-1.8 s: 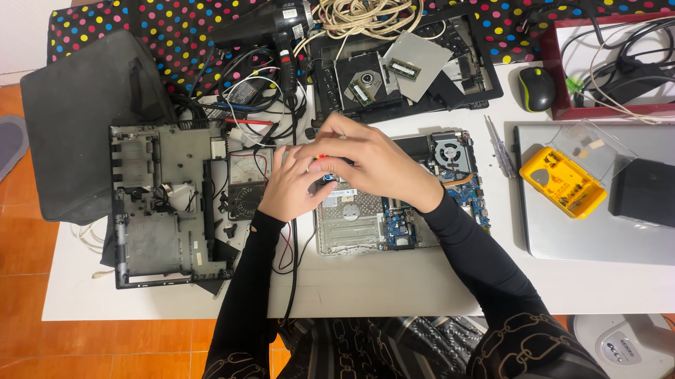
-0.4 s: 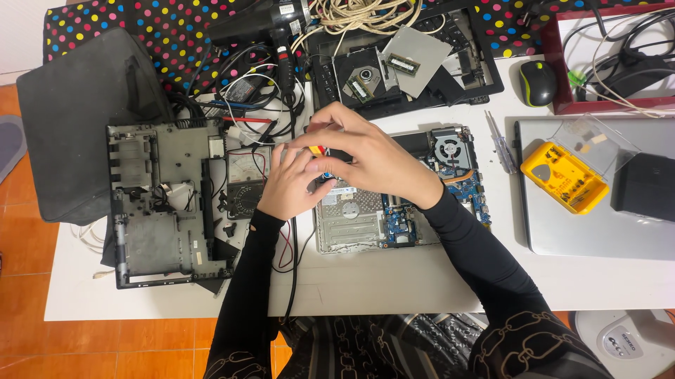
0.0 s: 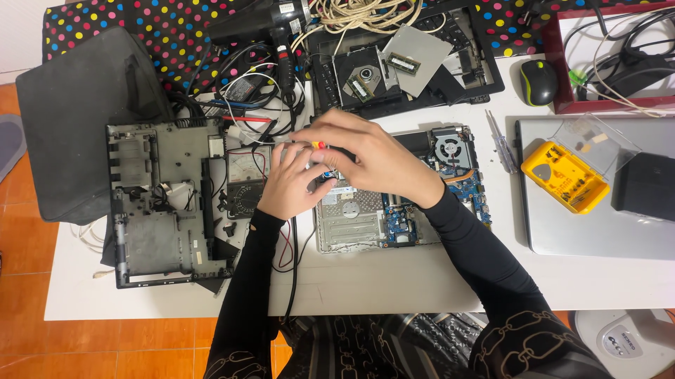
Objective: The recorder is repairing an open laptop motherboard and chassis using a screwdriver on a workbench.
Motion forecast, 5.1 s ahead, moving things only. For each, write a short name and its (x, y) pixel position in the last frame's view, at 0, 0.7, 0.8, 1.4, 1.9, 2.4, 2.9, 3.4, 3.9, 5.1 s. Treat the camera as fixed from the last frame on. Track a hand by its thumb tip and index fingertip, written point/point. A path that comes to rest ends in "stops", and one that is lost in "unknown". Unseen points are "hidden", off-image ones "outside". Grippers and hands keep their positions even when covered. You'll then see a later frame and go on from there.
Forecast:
right hand: (317, 156)/(295, 137) (318, 160)/(298, 141) (318, 159)/(297, 140) (312, 168)/(298, 144) (318, 156)/(306, 136) (317, 159)/(302, 138) (319, 157)/(304, 133) (323, 151)/(300, 123) (318, 161)/(296, 135) (326, 148)/(306, 126)

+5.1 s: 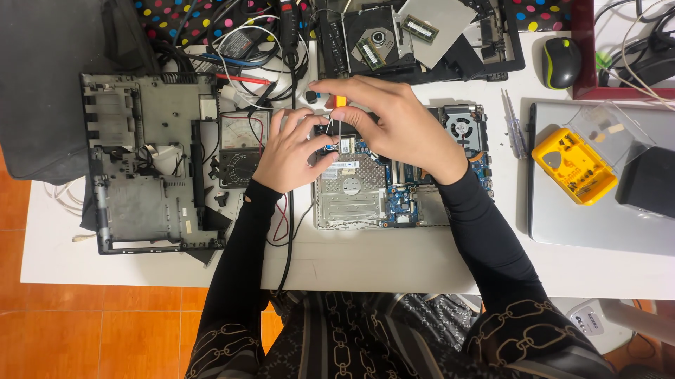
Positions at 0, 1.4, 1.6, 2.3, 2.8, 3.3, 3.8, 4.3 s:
yellow and red screwdriver: (340, 103) (375, 73) (375, 73) (377, 71) (376, 73) (374, 74) (370, 89) (367, 95)
right hand: (335, 114)/(315, 86) (363, 83)/(353, 53) (363, 82)/(354, 52) (365, 81)/(356, 52) (364, 83)/(357, 54) (363, 86)/(354, 57) (355, 108)/(350, 79) (357, 111)/(346, 84)

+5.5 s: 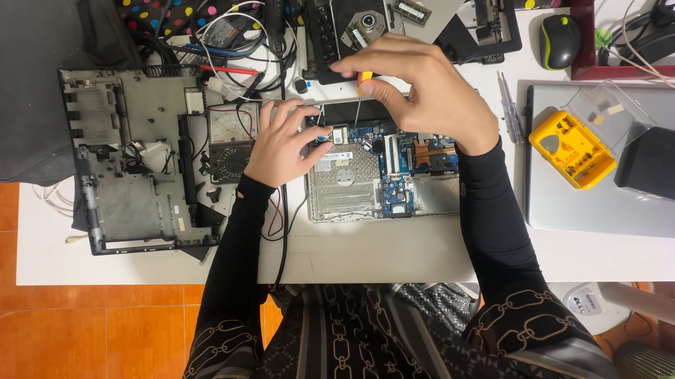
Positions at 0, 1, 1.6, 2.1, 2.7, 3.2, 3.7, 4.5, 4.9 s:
yellow and red screwdriver: (364, 79) (358, 76) (353, 82) (353, 82) (351, 85) (344, 99) (344, 94) (582, 51) (663, 98)
right hand: (361, 91)/(344, 71) (352, 93)/(337, 67) (347, 98)/(330, 73) (353, 93)/(332, 69) (347, 102)/(336, 74) (343, 116)/(340, 96) (342, 115)/(348, 93) (648, 53)/(651, 43) outside

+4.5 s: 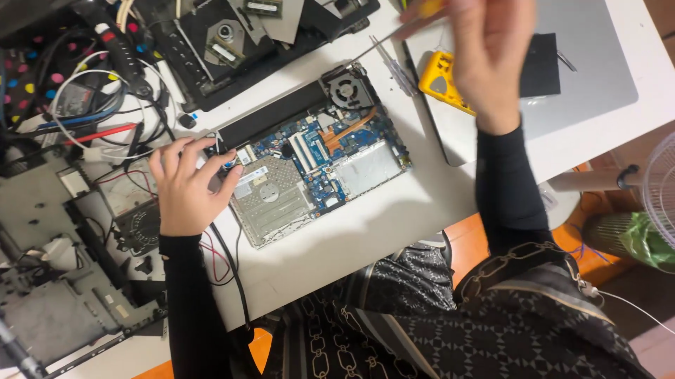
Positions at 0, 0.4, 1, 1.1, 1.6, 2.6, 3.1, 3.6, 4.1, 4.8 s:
yellow and red screwdriver: (413, 18) (503, 33) (484, 46) (482, 46) (487, 40) (371, 108) (366, 120) (370, 127) (364, 142) (363, 143)
left hand: (238, 167)/(230, 158) (236, 168)/(228, 159) (236, 168)/(227, 157) (236, 168)/(228, 158) (237, 167)/(226, 153) (273, 170)/(265, 164) (281, 173)/(271, 167) (266, 170)/(265, 162) stops
right hand: (464, 5)/outside (540, 23)/(534, 12) (495, 49)/(501, 33) (492, 48)/(499, 30) (520, 33)/(519, 26) (401, 98)/(389, 89) (395, 112)/(386, 104) (403, 123)/(395, 113) (400, 139)/(393, 131) (394, 143)/(390, 131)

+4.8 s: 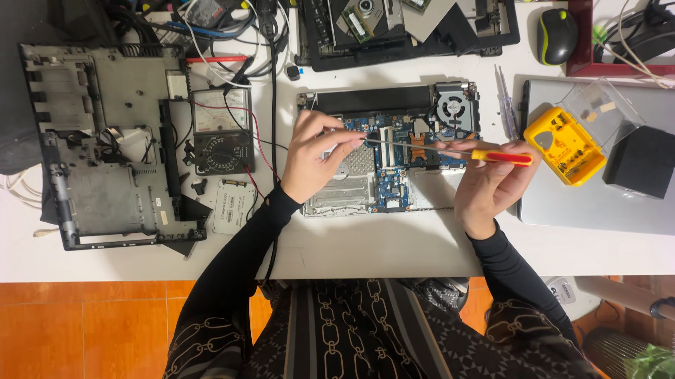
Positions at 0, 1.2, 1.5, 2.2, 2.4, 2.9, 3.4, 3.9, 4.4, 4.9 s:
yellow and red screwdriver: (469, 154) (457, 145) (430, 121) (404, 68) (382, 76) (361, 91) (356, 90) (353, 93) (347, 97) (344, 95)
left hand: (358, 143)/(361, 135) (353, 142)/(353, 134) (341, 129)/(341, 123) (325, 131)/(325, 107) (331, 146)/(326, 116) (327, 144)/(324, 128) (327, 143)/(322, 132) (331, 146)/(324, 135) stops
right hand: (507, 166)/(502, 153) (482, 156)/(496, 128) (452, 125)/(462, 96) (428, 58)/(438, 34) (403, 71)/(407, 53) (371, 88)/(373, 62) (361, 85)/(365, 60) (352, 88)/(356, 61) (343, 92)/(350, 67) (338, 97)/(338, 67)

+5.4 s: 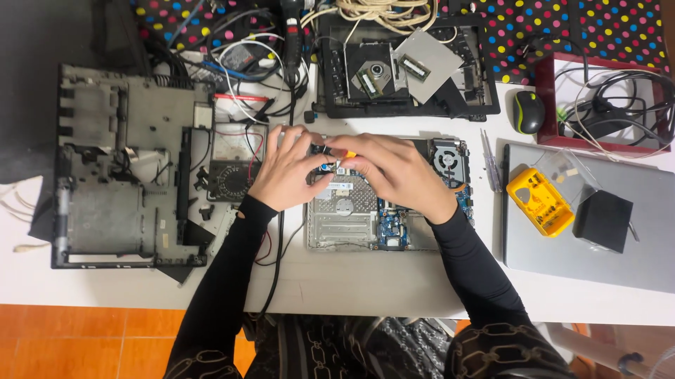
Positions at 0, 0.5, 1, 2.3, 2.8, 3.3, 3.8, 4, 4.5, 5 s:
left hand: (331, 177)/(331, 160) (324, 181)/(325, 163) (324, 181)/(323, 167) (322, 182)/(325, 165) (323, 182)/(325, 164) (323, 182)/(324, 164) (322, 183)/(319, 166) (322, 182)/(318, 165) (326, 185)/(319, 160) (327, 182)/(320, 158)
right hand: (346, 163)/(333, 140) (348, 160)/(331, 139) (352, 160)/(330, 139) (343, 162)/(328, 143) (344, 162)/(328, 145) (343, 164)/(327, 145) (336, 164)/(332, 137) (336, 165)/(332, 139) (334, 164)/(331, 138) (329, 163)/(326, 144)

